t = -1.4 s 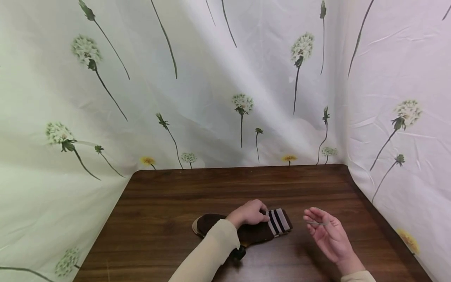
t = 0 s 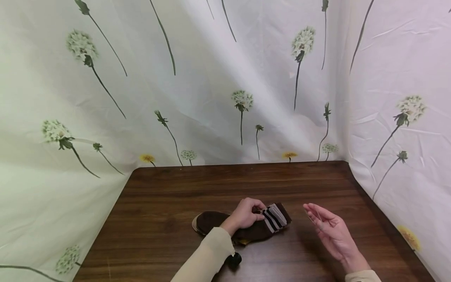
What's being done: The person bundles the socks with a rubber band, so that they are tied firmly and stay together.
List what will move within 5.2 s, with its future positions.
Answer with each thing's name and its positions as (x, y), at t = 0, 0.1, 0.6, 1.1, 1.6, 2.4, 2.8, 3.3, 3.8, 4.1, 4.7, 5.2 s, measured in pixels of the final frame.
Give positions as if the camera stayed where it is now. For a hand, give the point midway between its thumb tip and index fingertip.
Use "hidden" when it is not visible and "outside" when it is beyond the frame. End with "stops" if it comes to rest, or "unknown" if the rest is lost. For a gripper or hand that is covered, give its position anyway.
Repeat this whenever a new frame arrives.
thin rubber band: (315, 219) (315, 218) (314, 217) (298, 218) (286, 220) (276, 218) (272, 216) (270, 219) (267, 222) (265, 222) stops
right hand: (304, 211) (304, 211) (303, 209) (288, 215) (273, 219) (264, 217) (261, 217) (258, 221) (254, 225) (252, 226) (249, 222) (254, 216)

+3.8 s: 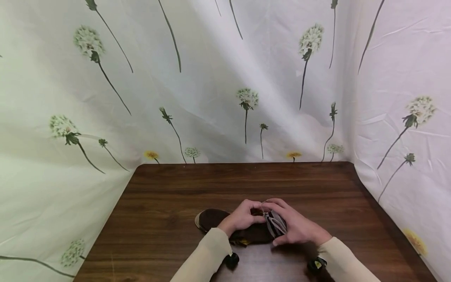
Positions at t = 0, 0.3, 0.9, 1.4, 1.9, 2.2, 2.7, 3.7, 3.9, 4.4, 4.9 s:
left hand: (259, 216) (259, 215) (255, 211) (256, 210) (256, 211) (257, 207) (271, 213) (255, 209) (254, 214) (247, 217) (242, 214)
right hand: (257, 224) (255, 225) (252, 221) (257, 216) (268, 210) (272, 210) (271, 207) (263, 201) (257, 202) (255, 206) (255, 220)

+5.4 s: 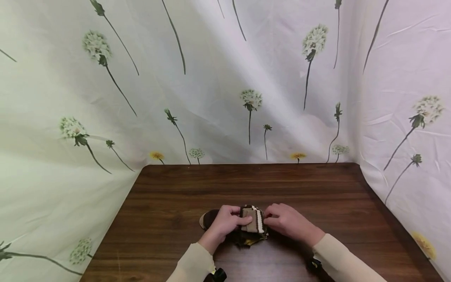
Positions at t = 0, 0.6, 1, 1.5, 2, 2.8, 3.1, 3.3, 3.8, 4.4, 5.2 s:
stack of brown socks with striped cuffs: (245, 228) (244, 229) (243, 230) (243, 231) (243, 231) (244, 231) (246, 230) (248, 230) (251, 231) (253, 230) (255, 227)
thin rubber band: hidden hidden (270, 229) (271, 221) (276, 217) (271, 216) (267, 220) (267, 220) (271, 218) stops
left hand: (243, 217) (238, 217) (237, 218) (236, 218) (238, 219) (241, 220) (247, 219) (251, 218) (256, 216) (265, 219) (248, 220)
right hand: (255, 223) (267, 238) (272, 241) (269, 226) (260, 212) (255, 216) (252, 221) (252, 222) (254, 220) (257, 221) (260, 217)

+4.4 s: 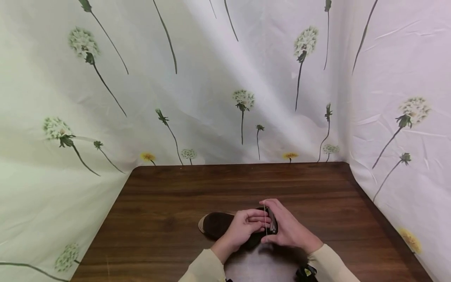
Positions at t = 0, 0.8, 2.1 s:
thin rubber band: (266, 221) (267, 218) (278, 215)
left hand: (258, 220) (241, 221) (222, 224)
right hand: (250, 222) (253, 218) (272, 216)

